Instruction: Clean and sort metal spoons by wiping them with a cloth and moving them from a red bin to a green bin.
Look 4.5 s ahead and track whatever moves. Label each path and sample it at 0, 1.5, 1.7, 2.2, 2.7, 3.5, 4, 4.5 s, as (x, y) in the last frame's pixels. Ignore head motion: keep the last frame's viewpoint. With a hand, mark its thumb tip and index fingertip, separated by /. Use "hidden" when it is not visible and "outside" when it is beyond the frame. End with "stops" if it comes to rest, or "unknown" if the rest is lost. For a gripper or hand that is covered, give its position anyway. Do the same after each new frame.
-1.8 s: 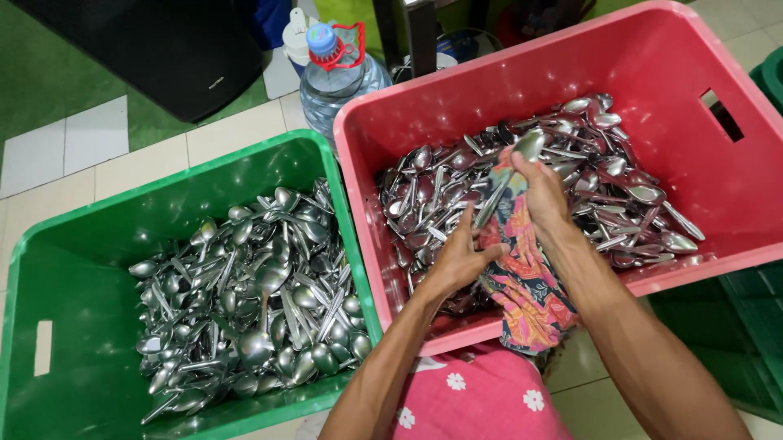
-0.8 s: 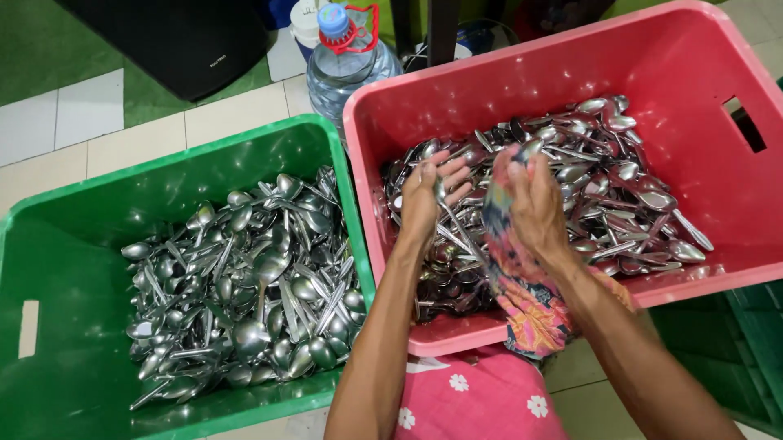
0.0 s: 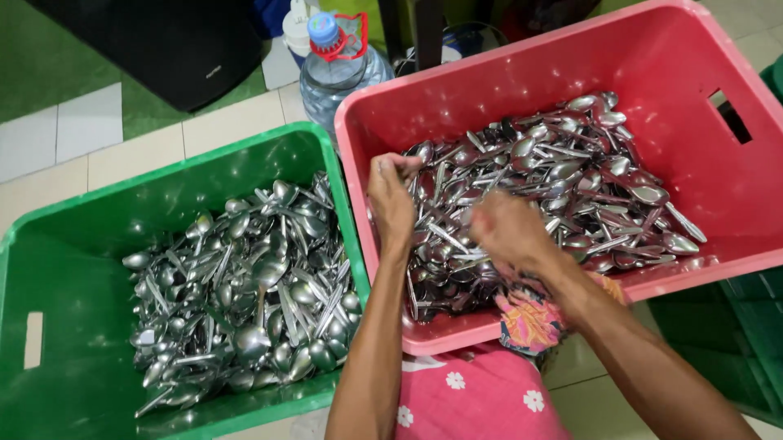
floral cloth: (533, 312) (487, 276) (494, 280) (509, 263) (525, 289) (521, 294) (498, 280) (500, 198)
metal spoon: (414, 177) (428, 199) (417, 201) (464, 215) (461, 206) (439, 138) (435, 145) (416, 132)
left hand: (383, 159)/(406, 162) (400, 158)/(425, 178) (373, 158)/(404, 172) (440, 211)/(435, 194) (455, 204)/(463, 216) (444, 171)/(468, 162) (452, 178)/(479, 170) (414, 161)/(441, 145)
right hand: (468, 225)/(484, 222) (462, 213)/(447, 209) (464, 223)/(447, 220) (518, 176)/(508, 188) (471, 186)/(488, 173) (442, 211)/(446, 166) (450, 207)/(463, 214) (437, 221)/(427, 190)

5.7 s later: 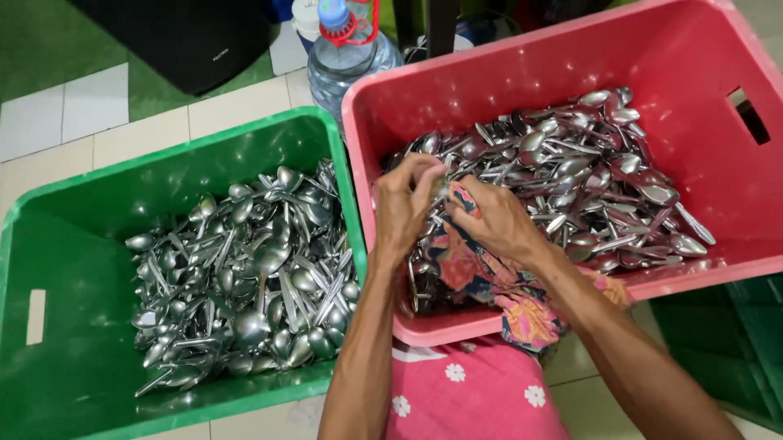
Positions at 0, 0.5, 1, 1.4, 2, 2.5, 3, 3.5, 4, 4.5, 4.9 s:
floral cloth: (499, 279) (522, 282) (545, 250) (544, 234) (542, 246) (515, 280) (531, 254) (510, 261) (526, 288) (519, 262) (518, 275)
metal spoon: (440, 189) (262, 146) hidden hidden hidden hidden hidden hidden hidden hidden hidden
metal spoon: hidden hidden hidden hidden (448, 168) (446, 182) (467, 186) (434, 173) (462, 195) (467, 189) (472, 184)
left hand: (442, 166)/(444, 165) (180, 105)/(183, 105) (412, 202)/(409, 186) (414, 219)/(414, 221) (431, 177)/(436, 184) (430, 185)/(442, 194) (435, 193)/(438, 203) (435, 179)/(454, 198) (456, 206)/(459, 218) (438, 193)/(454, 207) (461, 193)/(474, 207)
right hand: (451, 214)/(460, 203) (476, 189)/(476, 193) (557, 176)/(568, 164) (568, 148)/(579, 129) (545, 141)/(557, 122) (477, 174)/(484, 157) (492, 173)/(501, 158) (474, 175)/(470, 171) (469, 191)/(461, 177) (510, 156)/(516, 134) (494, 162)/(493, 148)

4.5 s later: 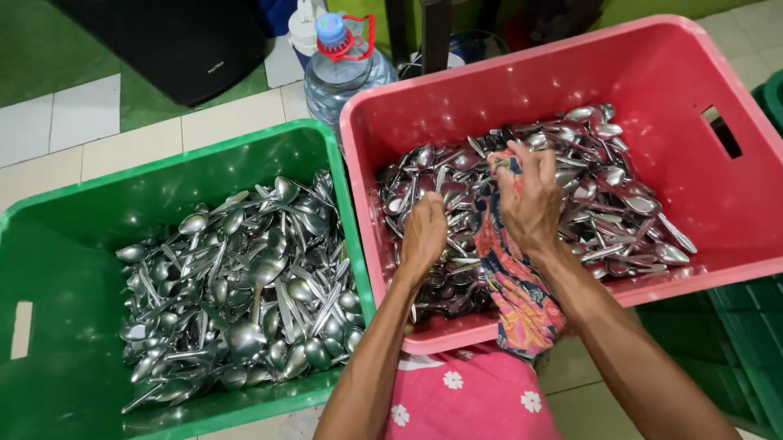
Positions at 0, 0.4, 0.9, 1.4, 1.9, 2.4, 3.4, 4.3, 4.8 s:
floral cloth: (514, 269) (513, 282) (515, 272) (515, 269) (511, 271) (514, 264) (521, 300) (511, 270) (518, 267)
metal spoon: (462, 198) (467, 193) (483, 201) (496, 184) (471, 188) (418, 188) (431, 181) (463, 218) (475, 171)
left hand: (434, 201)/(449, 216) (457, 202)/(469, 216) (470, 218)/(474, 219) (465, 212)/(478, 203) (471, 195)/(464, 170) (409, 173)/(428, 164) (422, 188)/(428, 159) (444, 192)/(450, 179) (488, 234)/(488, 231)
right hand: (503, 166)/(509, 145) (488, 171)/(487, 158) (499, 171)/(492, 165) (484, 187)/(488, 187) (480, 178)/(481, 191) (488, 180)/(479, 171) (446, 206)/(443, 181) (476, 192)/(474, 195) (515, 153)/(511, 171)

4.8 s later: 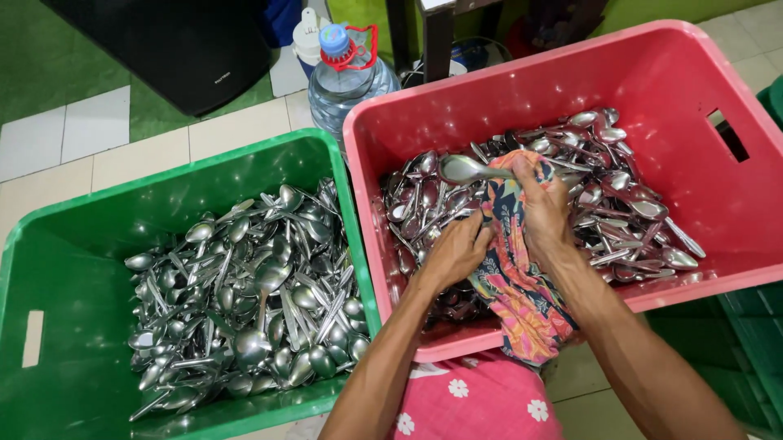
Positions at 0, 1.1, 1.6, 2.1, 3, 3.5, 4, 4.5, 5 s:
floral cloth: (519, 266) (515, 305) (535, 284) (518, 301) (536, 248) (538, 241) (537, 246) (537, 254) (528, 303)
metal spoon: (475, 171) hidden hidden (393, 180) hidden hidden hidden hidden hidden
metal spoon: hidden hidden hidden hidden hidden hidden hidden (424, 156) (425, 184)
left hand: (489, 235)/(488, 231) (415, 177)/(436, 162) (373, 178)/(397, 169) (396, 161)/(398, 168) (525, 189)/(484, 180) (505, 180)/(504, 172) (415, 190)/(411, 185) (427, 171)/(430, 171) (417, 189)/(416, 186)
right hand: (515, 153)/(511, 171) (440, 226)/(427, 215) (424, 277)/(411, 224) (432, 224)/(451, 223) (515, 165)/(518, 156) (529, 181)/(517, 174) (515, 185)/(523, 192) (538, 159)/(533, 190) (456, 198)/(456, 180)

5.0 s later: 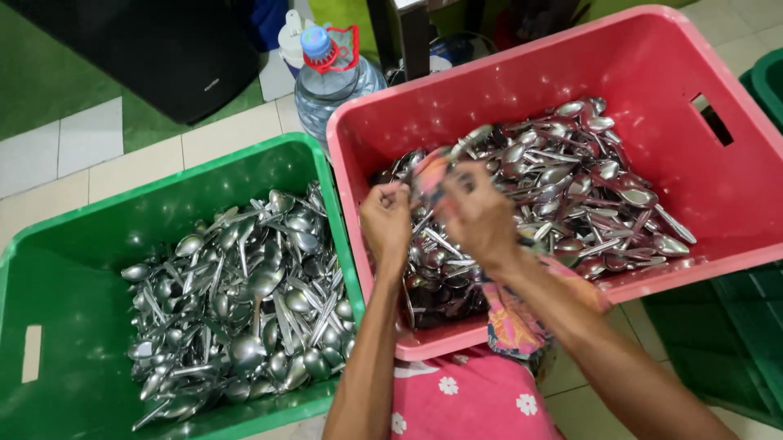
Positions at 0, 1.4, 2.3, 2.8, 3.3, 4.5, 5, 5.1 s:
floral cloth: (516, 299) (499, 290) (513, 299) (510, 288) (498, 266) (513, 304) (505, 291) (505, 295)
metal spoon: (414, 186) (421, 180) (436, 189) (457, 192) (452, 173) hidden (455, 214) (456, 218)
left hand: (406, 192)/(405, 188) (435, 204)/(437, 211) (424, 211)/(435, 214) (435, 213)/(444, 217) (432, 215)/(442, 197) (431, 176)/(447, 169) (438, 186)/(442, 179) (439, 184)/(444, 178)
right hand: (443, 199)/(442, 181) (439, 239)/(450, 243) (468, 181)/(470, 187) (495, 170)/(498, 174) (487, 158)/(463, 176) (435, 214)/(439, 203) (443, 217)/(457, 224) (437, 219)/(457, 229)

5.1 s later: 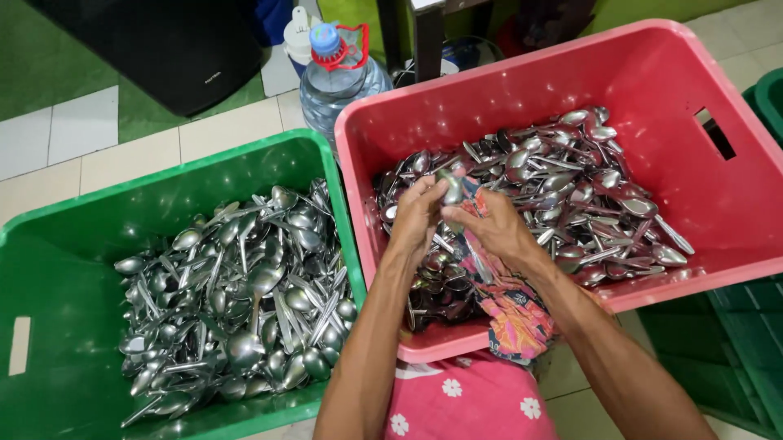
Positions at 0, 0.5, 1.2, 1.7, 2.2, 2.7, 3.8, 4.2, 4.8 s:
floral cloth: (511, 296) (522, 308) (511, 278) (514, 269) (517, 293) (513, 307) (511, 300) (519, 309) (518, 308)
metal spoon: (462, 218) (384, 177) hidden hidden hidden hidden hidden hidden hidden
metal spoon: hidden hidden hidden hidden (451, 181) (455, 206) (458, 202) (452, 198) (439, 215)
left hand: (447, 182)/(451, 176) (384, 165)/(386, 150) (402, 199)/(402, 182) (421, 219)/(417, 221) (432, 210)/(446, 226) (441, 224)/(447, 245) (441, 216)/(449, 231) (446, 223)/(449, 233) (438, 206)/(457, 235)
right hand: (445, 217)/(464, 229) (446, 233)/(432, 211) (490, 187)/(501, 184) (488, 180)/(500, 171) (486, 187)/(484, 180) (480, 184)/(484, 177) (478, 168)/(470, 168) (465, 194)/(460, 184) (470, 203)/(470, 193)

